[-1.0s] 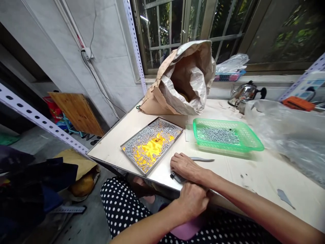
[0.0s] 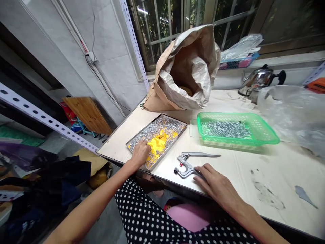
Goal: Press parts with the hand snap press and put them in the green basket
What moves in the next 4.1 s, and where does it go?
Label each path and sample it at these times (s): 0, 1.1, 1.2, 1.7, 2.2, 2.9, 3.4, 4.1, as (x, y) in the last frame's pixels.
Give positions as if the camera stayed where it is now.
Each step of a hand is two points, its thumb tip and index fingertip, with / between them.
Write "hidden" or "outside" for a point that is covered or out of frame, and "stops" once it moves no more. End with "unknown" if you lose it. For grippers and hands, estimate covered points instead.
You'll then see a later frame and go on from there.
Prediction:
silver hand snap press: (191, 167) (193, 169) (192, 169) (192, 168) (194, 168) (194, 168) (192, 171) (204, 169)
left hand: (149, 148)/(149, 153) (186, 174)/(183, 177) (186, 175)/(182, 179) (187, 176)/(181, 180) (190, 177)/(182, 180) (188, 176)/(183, 180) (185, 176)/(179, 179) (197, 177)/(204, 158)
right hand: (197, 176)/(195, 171) (207, 174)/(209, 178) (206, 174)/(208, 177) (206, 173)/(208, 177) (205, 171)/(206, 172) (205, 179)/(201, 152) (205, 178)/(203, 154) (210, 185)/(206, 162)

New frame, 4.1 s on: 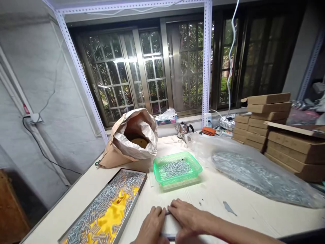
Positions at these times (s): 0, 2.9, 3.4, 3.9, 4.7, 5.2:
silver hand snap press: (168, 227) (162, 219) (165, 226) (165, 221) (156, 227) (156, 228)
right hand: outside/(168, 215) (171, 222)/(166, 214) outside/(167, 215) (173, 223)/(170, 215) (169, 231)/(167, 227) (166, 229)/(168, 231)

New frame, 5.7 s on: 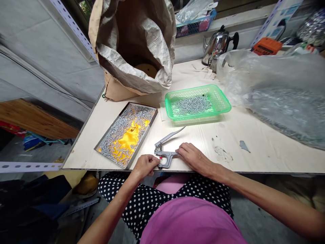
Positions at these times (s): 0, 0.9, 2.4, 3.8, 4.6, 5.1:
silver hand snap press: (167, 152) (172, 151) (170, 150) (172, 151) stops
small metal pin: hidden hidden (137, 138) (166, 162) (166, 163) hidden
left hand: (161, 159)/(158, 166) (151, 109)/(152, 112) (138, 141)/(140, 141) (171, 163)/(164, 167) (169, 163)/(165, 167) (174, 158)/(171, 152)
right hand: (178, 155)/(177, 156) (183, 154)/(182, 155) (182, 154)/(181, 154) (183, 153)/(183, 155) (185, 158)/(178, 136) (184, 155)/(183, 145)

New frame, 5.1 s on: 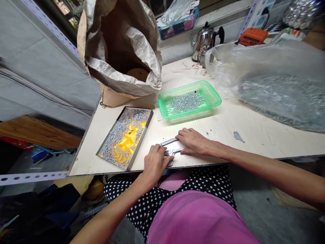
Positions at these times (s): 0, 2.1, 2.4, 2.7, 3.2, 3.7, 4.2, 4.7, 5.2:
silver hand snap press: (171, 149) hidden (155, 155) (164, 150) (164, 149) stops

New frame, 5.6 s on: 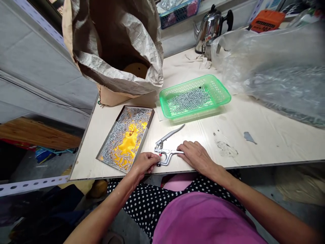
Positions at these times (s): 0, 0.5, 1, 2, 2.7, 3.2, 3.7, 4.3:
silver hand snap press: (168, 149) (168, 150) (168, 154) (169, 153) (179, 151) (168, 153) (167, 156) (162, 161)
left hand: (164, 157)/(159, 160) (164, 159)/(158, 162) (168, 166)/(160, 169) (168, 160)/(166, 154) (181, 153)/(178, 149) (193, 172)/(190, 156) (201, 203)/(200, 187) (131, 155)/(133, 156)
right hand: (179, 153)/(179, 152) (179, 153)/(181, 153) (181, 160)/(176, 146) (178, 157)/(168, 141) (183, 150)/(184, 151) (187, 141)/(186, 138) (162, 168)/(163, 167) (167, 115)/(167, 115)

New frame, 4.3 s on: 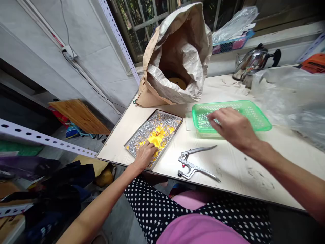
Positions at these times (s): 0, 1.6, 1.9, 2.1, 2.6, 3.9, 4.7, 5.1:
silver hand snap press: (192, 163) hidden (182, 167) (190, 163) (195, 162) (194, 165) (204, 158) (202, 151)
small metal pin: hidden hidden hidden (178, 162) (184, 167) (184, 169) hidden hidden
left hand: (157, 151)/(157, 153) (145, 153)/(146, 150) (166, 166)/(167, 164) (178, 163)/(178, 164) (185, 167)/(183, 170) (186, 168)/(182, 171) (206, 162)/(202, 155) (205, 161)/(203, 150)

